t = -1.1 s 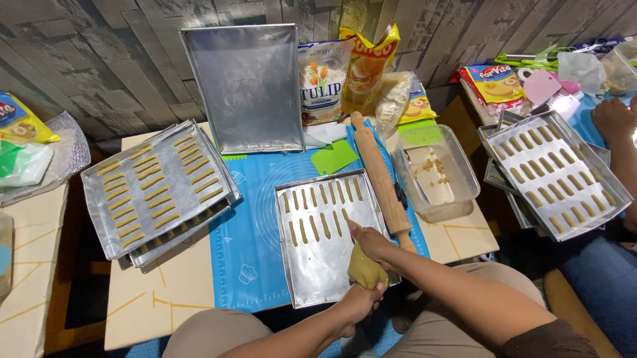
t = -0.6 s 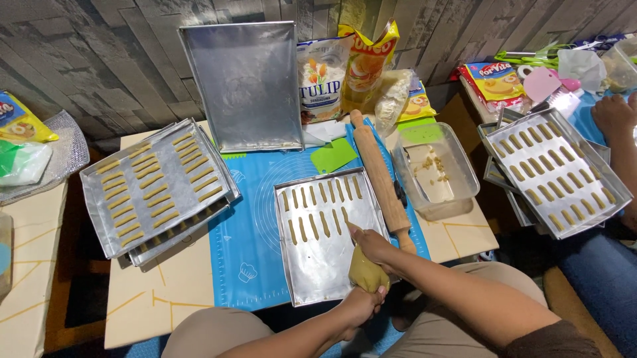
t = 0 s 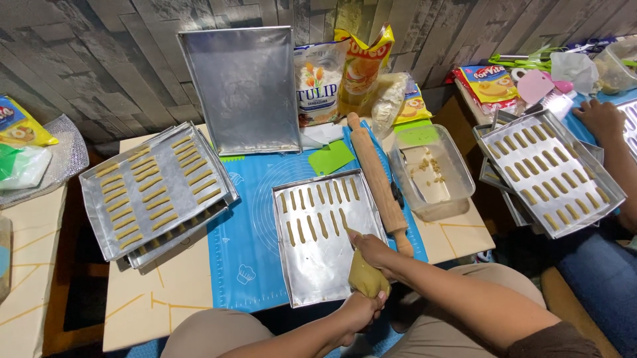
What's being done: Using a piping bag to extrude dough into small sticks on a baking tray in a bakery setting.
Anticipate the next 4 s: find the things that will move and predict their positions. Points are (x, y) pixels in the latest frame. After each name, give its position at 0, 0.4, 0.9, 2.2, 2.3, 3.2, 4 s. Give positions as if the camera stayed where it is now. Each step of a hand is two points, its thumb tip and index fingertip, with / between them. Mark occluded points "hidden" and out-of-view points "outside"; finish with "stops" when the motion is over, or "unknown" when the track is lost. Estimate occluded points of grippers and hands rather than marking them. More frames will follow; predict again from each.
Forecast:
piping bag of yellow dough: (366, 275) (367, 278) (371, 279) (366, 255) (366, 255) (368, 263) (370, 269)
left hand: (386, 289)/(380, 305) (388, 291)/(382, 307) (391, 297)/(393, 301) (383, 270)/(383, 270) (383, 271)/(383, 272) (385, 278)/(383, 284) (387, 286)/(385, 292)
right hand: (352, 232)/(352, 246) (352, 235)/(353, 250) (355, 232)/(355, 249) (356, 213)/(357, 230) (357, 214)/(357, 231) (357, 221)/(360, 238) (362, 227)/(363, 243)

